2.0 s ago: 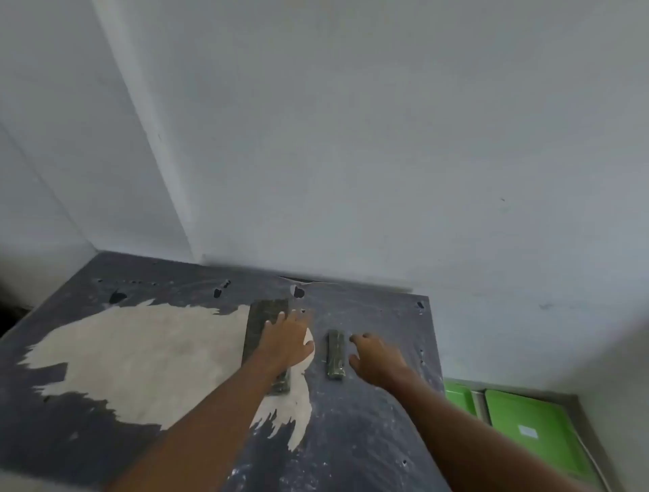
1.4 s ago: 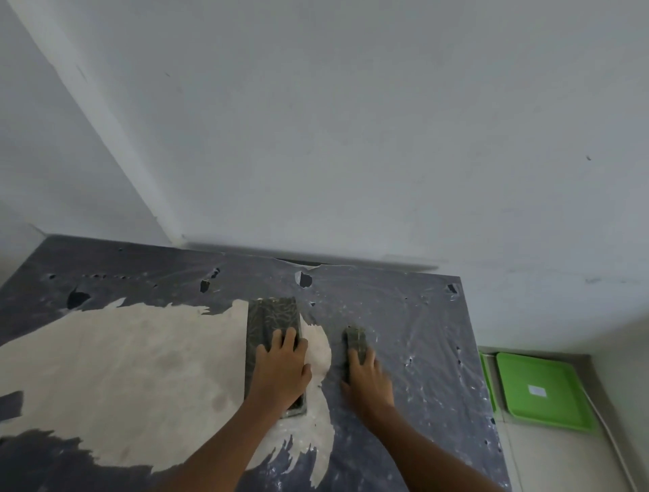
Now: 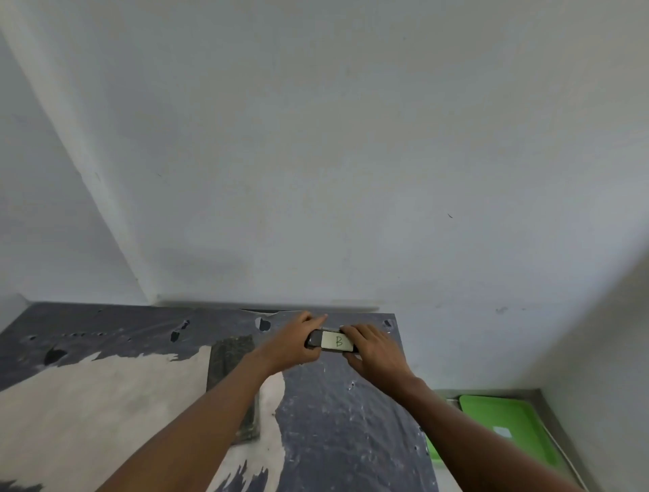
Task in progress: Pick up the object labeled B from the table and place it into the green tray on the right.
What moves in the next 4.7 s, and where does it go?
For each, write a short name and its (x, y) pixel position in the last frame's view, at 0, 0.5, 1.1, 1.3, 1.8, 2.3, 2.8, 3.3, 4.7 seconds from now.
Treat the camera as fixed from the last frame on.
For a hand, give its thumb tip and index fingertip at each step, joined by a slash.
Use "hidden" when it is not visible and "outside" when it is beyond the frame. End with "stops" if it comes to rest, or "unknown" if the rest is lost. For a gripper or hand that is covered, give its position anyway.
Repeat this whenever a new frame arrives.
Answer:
small black block labeled B: (333, 341) (359, 390) (446, 429) (509, 428) (638, 441) (612, 442) (551, 445) (521, 451) (499, 419)
left hand: (321, 348)/(327, 321) (346, 398)/(351, 376) (439, 437)/(439, 412) (503, 442)/(497, 408) (623, 453)/(602, 423) (584, 445)/(569, 422) (536, 453)/(528, 434) (508, 456)/(502, 439) (479, 436)/(477, 426)
right hand: (347, 353)/(343, 329) (371, 402)/(368, 379) (462, 445)/(455, 418) (528, 441)/(516, 416) outside/(640, 427) (630, 451)/(612, 430) (563, 452)/(554, 436) (531, 458)/(526, 446) (510, 425)/(504, 410)

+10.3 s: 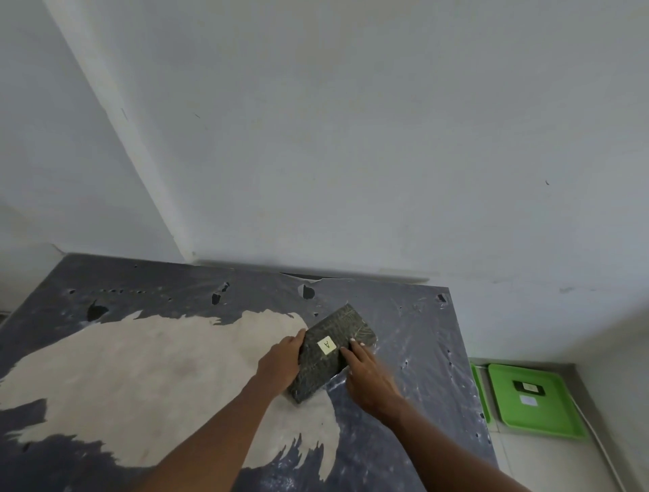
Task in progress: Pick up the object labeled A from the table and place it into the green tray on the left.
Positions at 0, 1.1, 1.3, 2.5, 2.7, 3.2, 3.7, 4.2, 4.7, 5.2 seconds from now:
large black wrapped block labeled A: (330, 352) (329, 366) (343, 372) (581, 429) (603, 430) (585, 403) (521, 393) (477, 393) (453, 378) (440, 373)
left hand: (304, 354)/(301, 328) (315, 351)/(328, 331) (319, 404)/(331, 337) (583, 479)/(557, 395) (606, 478)/(582, 391) (588, 437)/(566, 371) (527, 417)/(515, 372) (477, 414)/(476, 377) (454, 393)/(450, 361) (437, 385)/(442, 361)
right hand: (347, 374)/(342, 343) (329, 409)/(333, 345) (361, 408)/(343, 345) (622, 481)/(614, 395) outside/(641, 396) (622, 433)/(621, 371) (571, 419)/(569, 397) (507, 424)/(512, 403) (478, 424)/(480, 405) (472, 428)/(473, 411)

